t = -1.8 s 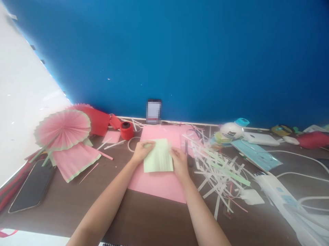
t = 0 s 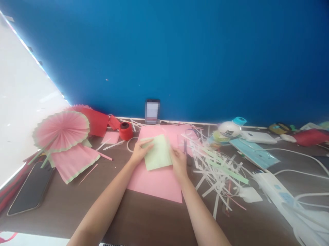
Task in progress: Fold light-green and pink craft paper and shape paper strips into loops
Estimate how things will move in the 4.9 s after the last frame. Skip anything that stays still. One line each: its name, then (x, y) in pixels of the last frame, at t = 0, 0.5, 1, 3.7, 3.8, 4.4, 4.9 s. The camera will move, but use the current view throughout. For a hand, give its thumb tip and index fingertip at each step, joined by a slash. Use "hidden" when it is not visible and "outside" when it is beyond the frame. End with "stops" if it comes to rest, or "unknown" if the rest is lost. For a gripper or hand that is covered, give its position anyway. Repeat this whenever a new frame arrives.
light-green paper sheet: (158, 153) (157, 151) (157, 150) (157, 146) stops

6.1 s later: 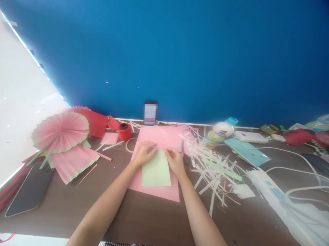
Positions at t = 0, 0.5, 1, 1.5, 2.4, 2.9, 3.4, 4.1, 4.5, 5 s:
light-green paper sheet: (156, 168) (155, 171) (155, 171) (160, 164) (160, 163) (160, 162) (161, 161) (161, 160) stops
left hand: (155, 149)/(158, 146) (157, 153)/(159, 156) (157, 152)/(159, 155) (153, 144)/(150, 136) (155, 146)/(152, 154) (155, 145)/(149, 153) (156, 146)/(151, 154) (153, 145)/(149, 153) stops
right hand: (165, 150)/(164, 151) (161, 153)/(160, 153) (161, 152)/(160, 153) (169, 147)/(168, 147) stops

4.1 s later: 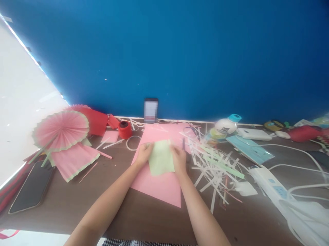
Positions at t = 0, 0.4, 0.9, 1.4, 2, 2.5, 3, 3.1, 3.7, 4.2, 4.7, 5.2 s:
light-green paper sheet: (162, 158) (162, 157) (162, 156) (160, 149) (159, 151) (159, 150) (159, 151) (159, 149) (159, 148) (159, 147) stops
left hand: (154, 143)/(150, 150) (155, 143)/(149, 150) (153, 142)/(149, 150) (155, 144)/(157, 146) (155, 144)/(155, 140) (156, 145)/(156, 141) (155, 145)/(157, 142) (154, 144)/(155, 140) (154, 143)/(154, 138) (154, 143)/(155, 138) (154, 143)/(154, 137) (157, 146)/(157, 141)

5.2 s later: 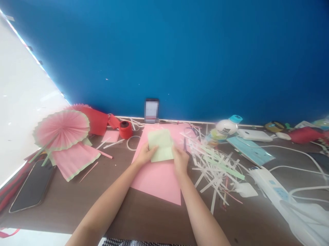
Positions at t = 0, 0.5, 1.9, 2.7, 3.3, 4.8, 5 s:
light-green paper sheet: (161, 146) (162, 146) (155, 144) (156, 160) (159, 164) (156, 168) (156, 168)
left hand: (157, 146)/(158, 142) (158, 147)/(159, 142) (151, 142)/(151, 139) (156, 147)/(157, 148) (158, 147)/(159, 147) (159, 150)/(161, 153) (159, 150)/(161, 153)
right hand: (173, 146)/(171, 146) (174, 146)/(172, 146) (177, 148)/(175, 144) (169, 148)/(168, 147) (169, 148)/(167, 149) (162, 150)/(161, 151) (162, 151)/(161, 151)

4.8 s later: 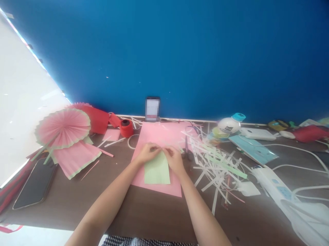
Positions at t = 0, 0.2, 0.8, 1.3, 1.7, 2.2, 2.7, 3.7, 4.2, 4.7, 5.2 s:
light-green paper sheet: (157, 167) (157, 167) (156, 166) (156, 165) (162, 162) (164, 161) (163, 159) (164, 157) (165, 157) (165, 156) (164, 154)
left hand: (160, 149)/(162, 151) (160, 149)/(162, 152) (159, 148)/(161, 150) (159, 148)/(160, 150) (159, 145)/(157, 136) (159, 144)/(160, 145) (158, 143)/(159, 143) (159, 144)/(159, 149) stops
right hand: (164, 149)/(162, 149) (163, 149)/(162, 150) (164, 147)/(162, 148) (164, 148)/(162, 149) (169, 146)/(168, 146) (171, 145)/(170, 147) (171, 146)/(169, 146) (173, 146)/(171, 148) (173, 145)/(171, 146) stops

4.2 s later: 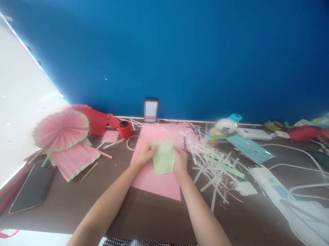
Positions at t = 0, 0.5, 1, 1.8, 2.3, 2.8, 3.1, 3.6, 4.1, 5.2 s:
light-green paper sheet: (163, 158) (164, 157) (163, 155) (163, 151) (164, 151) (162, 149) (163, 149) (162, 142) (162, 142) (165, 149)

